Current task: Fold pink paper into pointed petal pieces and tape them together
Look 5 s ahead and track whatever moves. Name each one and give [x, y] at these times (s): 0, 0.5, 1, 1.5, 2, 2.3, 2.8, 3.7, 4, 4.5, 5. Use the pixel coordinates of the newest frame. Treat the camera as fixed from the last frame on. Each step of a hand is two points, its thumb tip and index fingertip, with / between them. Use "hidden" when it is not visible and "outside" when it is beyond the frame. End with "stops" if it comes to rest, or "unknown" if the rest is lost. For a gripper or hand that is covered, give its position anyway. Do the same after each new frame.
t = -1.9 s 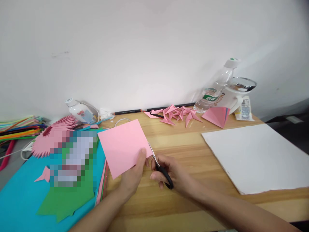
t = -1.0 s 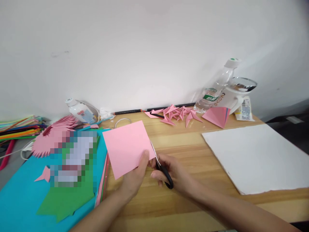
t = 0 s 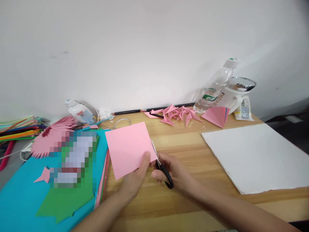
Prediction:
pink square paper sheet: [131, 149] [131, 149] [132, 150] [134, 151] [133, 151] [129, 145] [131, 144] [154, 143] [153, 146] [158, 141] [155, 147]
black-handled scissors: [160, 165] [160, 165] [160, 166] [161, 164] [162, 159] [173, 138] [186, 135] [189, 136] stops
left hand: [148, 152]/[146, 157] [148, 152]/[146, 160] [148, 154]/[143, 151] [151, 155]/[152, 161] [149, 154]/[148, 156] [147, 150]/[146, 166] [149, 147]/[151, 162] [147, 144]/[146, 137] [148, 145]/[145, 135] [147, 145]/[151, 138] [153, 150]/[148, 141]
right hand: [151, 176]/[156, 171] [151, 175]/[156, 171] [152, 177]/[156, 171] [153, 172]/[158, 170] [154, 164]/[158, 163] [173, 148]/[170, 136] [194, 137]/[185, 136] [169, 142]/[163, 141] [164, 149]/[157, 143] [166, 142]/[168, 148] [163, 148]/[167, 135]

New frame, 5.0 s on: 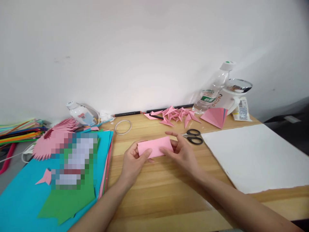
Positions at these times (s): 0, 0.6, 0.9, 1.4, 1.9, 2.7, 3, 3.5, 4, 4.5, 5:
left hand: [153, 151]/[148, 142] [154, 152]/[151, 146] stops
right hand: [162, 149]/[166, 136] [162, 149]/[164, 140] [161, 150]/[165, 142] [161, 150]/[165, 143] [161, 150]/[164, 143] [160, 150]/[164, 143] [160, 150]/[164, 143] [160, 149]/[164, 144] [163, 144]/[164, 144] [164, 145]/[163, 141] [164, 145]/[165, 143]

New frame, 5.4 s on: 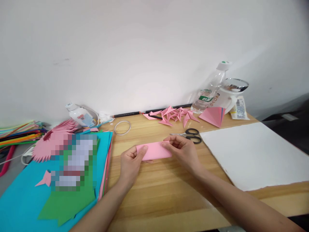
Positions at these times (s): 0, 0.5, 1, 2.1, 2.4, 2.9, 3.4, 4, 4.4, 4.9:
pink square paper sheet: [154, 151] [154, 151] [154, 152] [154, 151] [154, 152] [155, 157] [154, 158] [156, 158] [157, 158] [155, 161]
left hand: [149, 149]/[150, 149] [149, 149]/[150, 148] [150, 149]/[150, 148] [148, 148]/[147, 148] [147, 149]/[145, 147] [147, 154]/[150, 154] [146, 155]/[152, 155] [149, 158]/[150, 158] [148, 159]/[150, 161] [154, 163]/[152, 165]
right hand: [163, 144]/[165, 144] [162, 143]/[165, 146] [162, 144]/[165, 147] [162, 145]/[164, 145] [161, 145]/[163, 147] [163, 151]/[164, 154] [164, 151]/[162, 150] [162, 152]/[161, 155] [163, 152]/[160, 154] [159, 162]/[157, 164]

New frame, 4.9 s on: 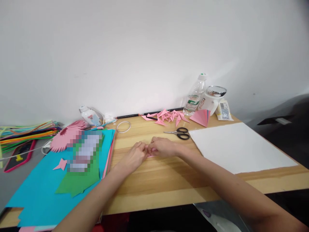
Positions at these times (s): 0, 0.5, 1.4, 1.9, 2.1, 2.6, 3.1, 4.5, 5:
pink square paper sheet: [149, 153] [150, 152] [151, 152] [151, 149] [151, 150] [150, 150] [150, 150] [150, 143] [147, 146]
left hand: [148, 154]/[147, 157] [146, 154]/[146, 158] [149, 156]/[150, 153] [150, 153]/[151, 153] [147, 154]/[151, 150] [139, 155]/[145, 150] [140, 154]/[144, 142] [156, 154]/[149, 134] [146, 141]/[145, 134]
right hand: [152, 153]/[151, 155] [158, 152]/[159, 157] [164, 152]/[165, 155] [161, 167]/[149, 156] [162, 167]/[150, 156] [156, 166]/[149, 158] [169, 159]/[161, 157] [147, 146]/[151, 145] [151, 138]/[149, 142]

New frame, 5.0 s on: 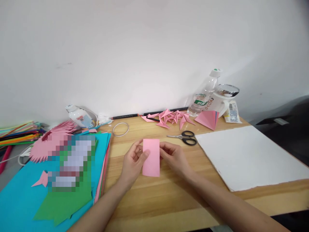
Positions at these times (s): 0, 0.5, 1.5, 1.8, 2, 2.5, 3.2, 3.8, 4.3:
pink square paper sheet: [151, 157] [149, 155] [151, 157] [152, 152] [154, 154] [156, 150] [152, 155] [151, 158] [151, 158]
left hand: [150, 151]/[147, 140] [145, 148]/[144, 156] [153, 156]/[153, 155] [147, 150]/[149, 151] [148, 151]/[151, 147] [152, 161]/[158, 148] [151, 153]/[152, 149] [149, 152]/[150, 148] [149, 152]/[151, 148]
right hand: [156, 148]/[153, 151] [153, 153]/[154, 154] [152, 159]/[154, 156] [159, 144]/[158, 148] [161, 143]/[160, 146] [159, 146]/[159, 138] [155, 152]/[155, 148] [155, 154]/[152, 150] [155, 155]/[151, 151]

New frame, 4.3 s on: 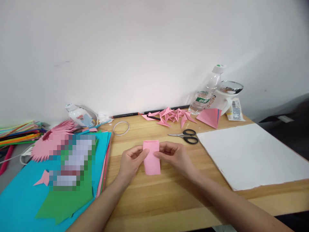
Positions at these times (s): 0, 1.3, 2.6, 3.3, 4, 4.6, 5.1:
pink square paper sheet: [152, 157] [153, 158] [153, 156] [153, 157] [153, 161] [154, 191] [154, 188]
left hand: [149, 151]/[151, 147] [155, 157]/[155, 155] [153, 155]/[152, 156] [151, 153]/[150, 157] [154, 158]/[152, 168] [159, 182]/[141, 182] [156, 183]/[142, 186]
right hand: [155, 154]/[152, 150] [155, 153]/[155, 149] [157, 149]/[155, 147] [155, 154]/[157, 154] [156, 155]/[156, 150] [155, 178]/[155, 176] [166, 164]/[160, 165]

